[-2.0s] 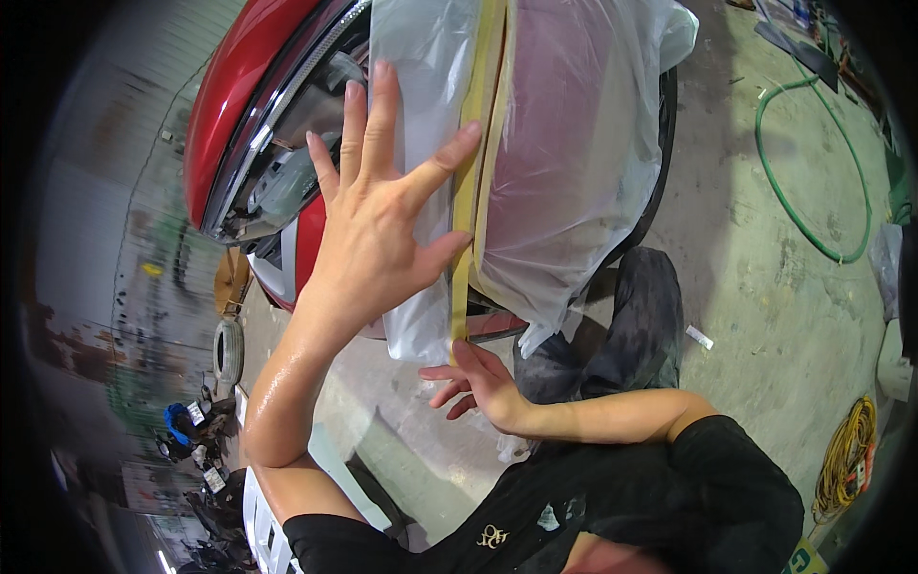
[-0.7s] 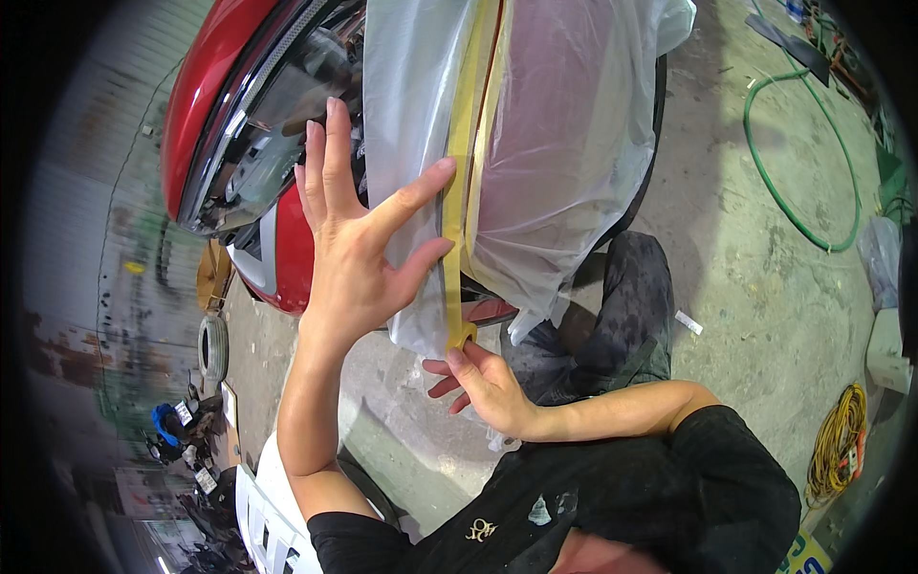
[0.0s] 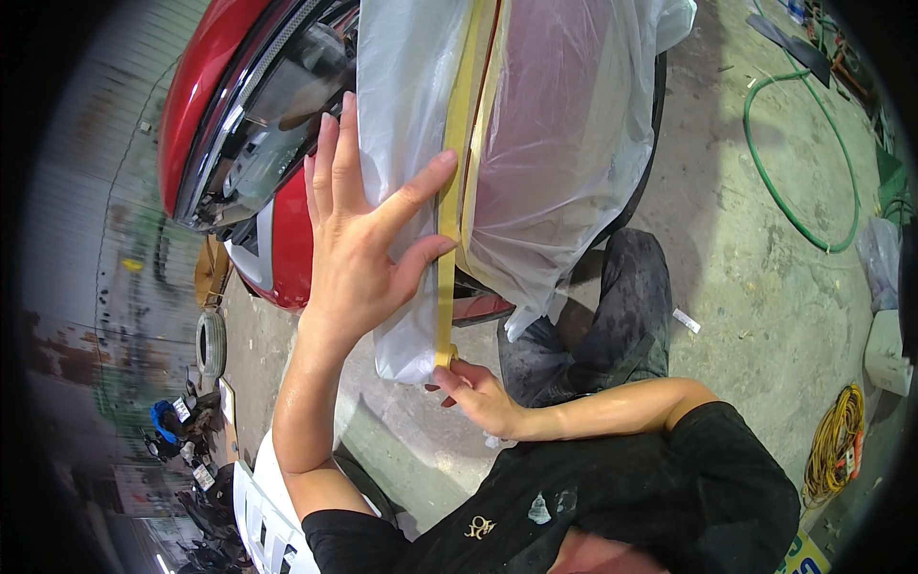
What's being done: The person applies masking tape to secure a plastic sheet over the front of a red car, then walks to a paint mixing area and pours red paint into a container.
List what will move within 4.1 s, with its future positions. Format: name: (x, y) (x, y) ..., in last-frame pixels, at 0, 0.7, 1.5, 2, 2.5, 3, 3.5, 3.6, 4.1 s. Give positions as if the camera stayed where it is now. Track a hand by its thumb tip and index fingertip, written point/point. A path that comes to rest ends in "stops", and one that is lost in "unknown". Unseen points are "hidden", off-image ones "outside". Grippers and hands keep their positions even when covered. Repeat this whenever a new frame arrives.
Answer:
roll of pre-taped masking film: (427, 364) (426, 367) (446, 367) (479, 339) (482, 315) stops
translucent plastic sheet with yellow taped edge: (407, 108) (389, 121) (389, 113) (384, 97) (372, 90) (364, 89) (364, 95) (364, 98) (371, 96)
left hand: (435, 240)/(450, 166) (400, 307)/(427, 281) (429, 316)/(445, 292) (438, 280)/(443, 271) (428, 267)/(435, 256) (425, 268)/(423, 242) (416, 276)/(430, 265) stops
right hand: (437, 369)/(426, 380) (430, 382)/(431, 380) (456, 391)/(463, 382) (492, 353)/(487, 346) (482, 332)/(491, 327) (480, 327)/(487, 323) stops

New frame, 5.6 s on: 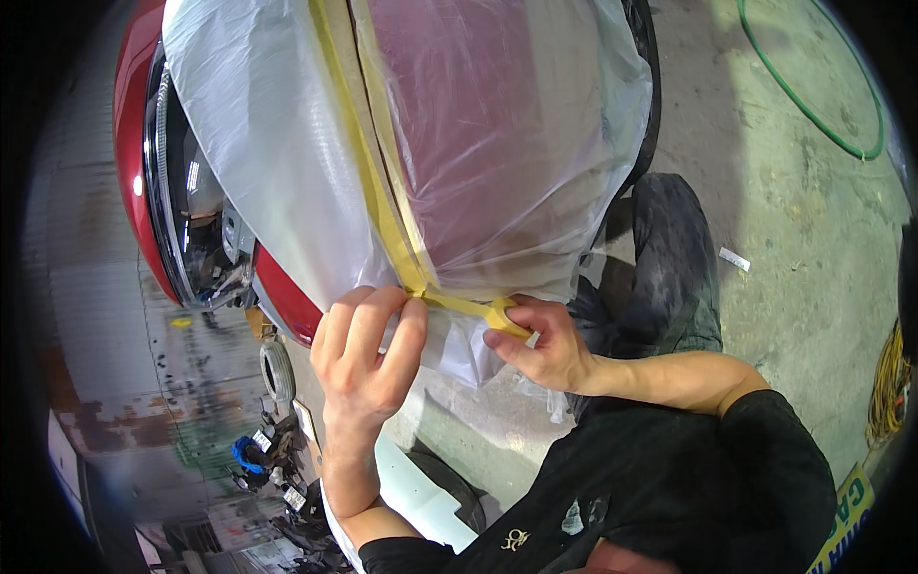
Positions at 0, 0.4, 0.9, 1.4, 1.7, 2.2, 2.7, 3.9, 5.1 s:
roll of pre-taped masking film: (492, 330) (487, 330) (488, 327) (499, 324) (497, 317) (495, 328) (493, 336) hidden (528, 317)
translucent plastic sheet with yellow taped edge: (280, 151) (285, 150) (288, 155) (301, 169) (303, 172) (377, 211) (383, 221) (398, 225) (373, 188)
left hand: (403, 314)/(415, 303) (413, 312)/(426, 296) (412, 315)/(429, 300) (466, 326)/(472, 304) (524, 348)/(523, 321) (539, 295)/(527, 291) (530, 284)/(528, 282) (470, 318)/(459, 304) (483, 290)/(441, 290)
right hand: (489, 341)/(501, 337) (479, 344)/(496, 347) (486, 332)/(490, 344) (495, 323)/(498, 335) (498, 324)/(500, 331) (518, 320)/(506, 313) (517, 298)/(517, 305) (505, 309)/(516, 328) (533, 285)/(538, 311)

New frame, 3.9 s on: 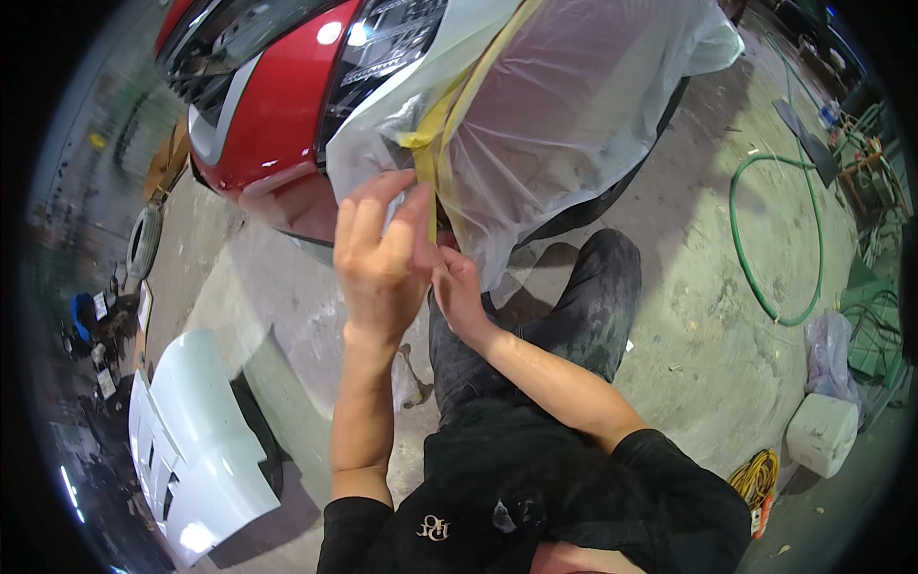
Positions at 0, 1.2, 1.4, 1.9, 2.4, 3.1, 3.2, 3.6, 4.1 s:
roll of pre-taped masking film: hidden (430, 276) (439, 275) (435, 301) (449, 293) (443, 300) (442, 299) (440, 301) (426, 294)
translucent plastic sheet with yellow taped edge: (402, 108) (390, 73) (379, 73) (346, 56) (331, 44) (319, 40) (320, 42) (352, 69) (398, 130)
left hand: (419, 214)/(427, 187) (433, 206)/(414, 170) (450, 231)/(418, 179) (452, 234)/(405, 183) (459, 259)/(373, 247) (459, 266)/(371, 245) (459, 266)/(374, 243) (449, 271)/(373, 248) (430, 298)/(410, 289)
right hand: (426, 248)/(422, 274) (451, 249)/(442, 277) (454, 248)/(443, 276) (444, 287)/(439, 298) (450, 272)/(445, 277) (457, 275)/(440, 287) (451, 279)/(434, 290) (439, 292)/(426, 293) (443, 292)/(430, 311)

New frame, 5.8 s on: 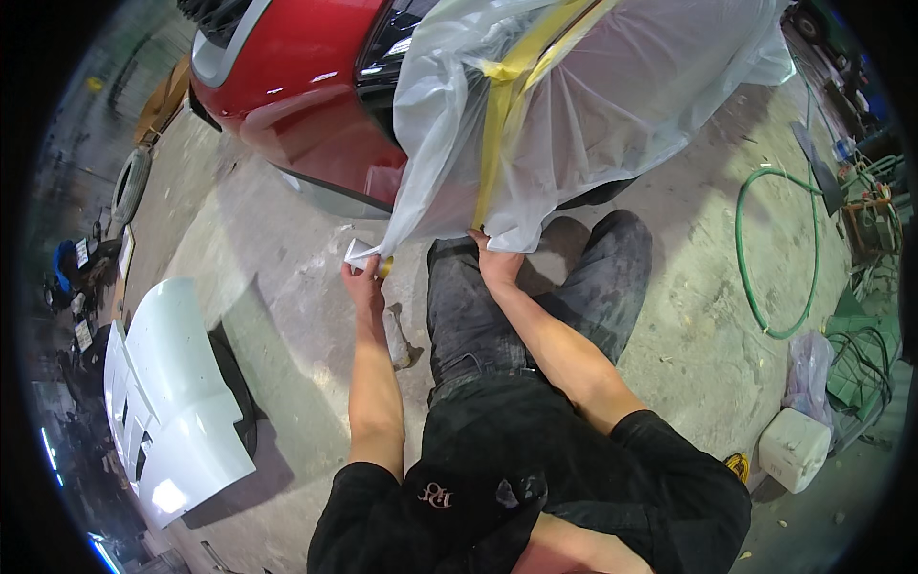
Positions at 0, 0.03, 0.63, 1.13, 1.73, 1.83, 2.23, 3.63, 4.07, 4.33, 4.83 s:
roll of pre-taped masking film: (367, 258) (365, 259) (264, 228) (191, 207) (167, 230) (156, 243) (174, 311) (636, 328) (644, 334) (651, 339) (670, 351)
translucent plastic sheet with yellow taped edge: (448, 93) (444, 93) (449, 108) (432, 89) (469, 86) (474, 89) (486, 62) hidden outside outside outside
left hand: (375, 254)/(357, 250) (371, 254)/(357, 248) (260, 216)/(261, 220) (180, 195)/(193, 197) (154, 237)/(164, 228) (143, 253)/(152, 243) (135, 301)/(137, 268) unknown
right hand: (469, 233)/(500, 212) (469, 232)/(500, 212) (470, 236)/(510, 211) (472, 237)/(493, 228) (479, 242)/(498, 233) (479, 245)/(498, 237) (458, 281)/(465, 272) (629, 321)/(644, 330) (621, 345)/(637, 342) (617, 357)/(641, 343) (713, 270)/(741, 258)

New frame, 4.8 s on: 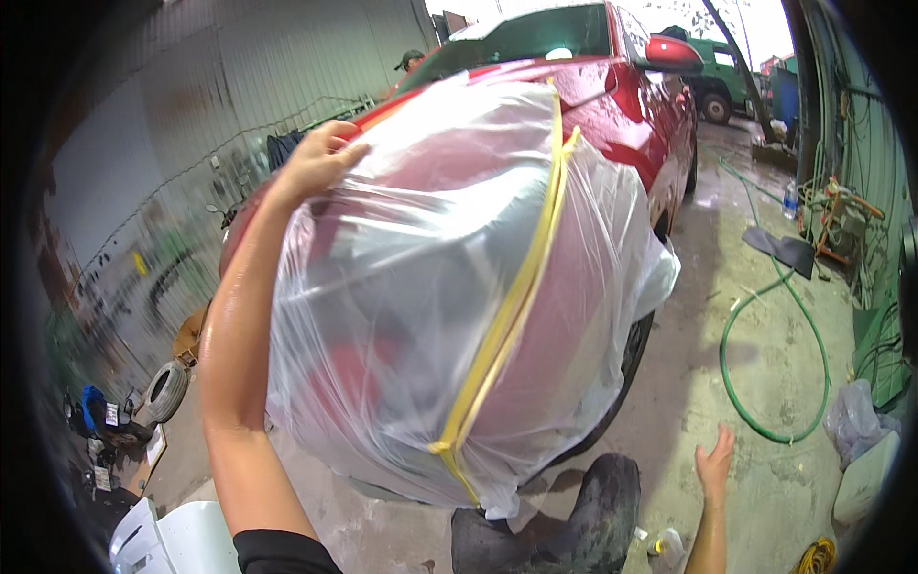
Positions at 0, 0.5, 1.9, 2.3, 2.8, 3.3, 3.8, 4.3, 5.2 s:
translucent plastic sheet with yellow taped edge: (409, 273) (430, 271) (414, 281) (403, 285) (408, 288) (417, 283) (424, 285) (416, 282) (400, 280)
roll of yellow masking tape: (376, 115) (386, 118) (258, 113) (315, 81) (333, 59) (346, 57) (372, 26) (368, 51) (358, 82)
left hand: (360, 140)/(357, 136) (366, 135)/(369, 126) (250, 111)/(243, 102) (302, 89)/(308, 48) (280, 161)/(281, 172) (286, 170)/(282, 179) (290, 182)/(285, 183) (324, 78)/(334, 73) (342, 69)/(343, 69)
right hand: (702, 451)/(723, 425) (675, 387)/(684, 359) (335, 214)/(306, 151) (317, 97)/(293, 45) (330, 75)/(339, 63) (332, 78)/(355, 75) (361, 32)/(371, 38) (342, 40)/(341, 47) (356, 98)/(369, 68)

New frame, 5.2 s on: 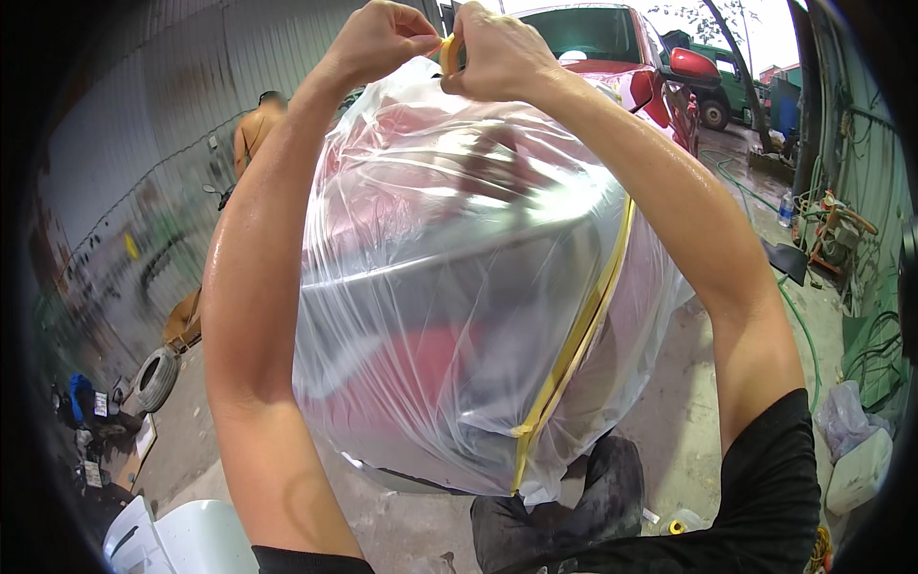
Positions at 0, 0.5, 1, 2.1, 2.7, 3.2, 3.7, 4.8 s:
translucent plastic sheet with yellow taped edge: (445, 265) (445, 269) (466, 257) (490, 279) (493, 289) (491, 281) (471, 220) (471, 220)
roll of yellow masking tape: (452, 56) (483, 17) hidden (731, 372) (712, 380) (699, 393) (712, 427) (725, 451)
left hand: (434, 40)/(431, 40) (431, 30)/(429, 28) (404, 40)/(404, 42) (375, 156)/(373, 150) (374, 153)/(370, 156) (369, 153)/(355, 160) (401, 207)/(395, 197) (366, 460)/(340, 417)
right hand: (455, 72)/(465, 44) (459, 35)/(456, 20) (443, 5)/(441, 10) (727, 379)/(717, 365) (708, 384)/(698, 372) (703, 401)/(696, 385) (713, 440)/(711, 392) (752, 446)/(739, 436)

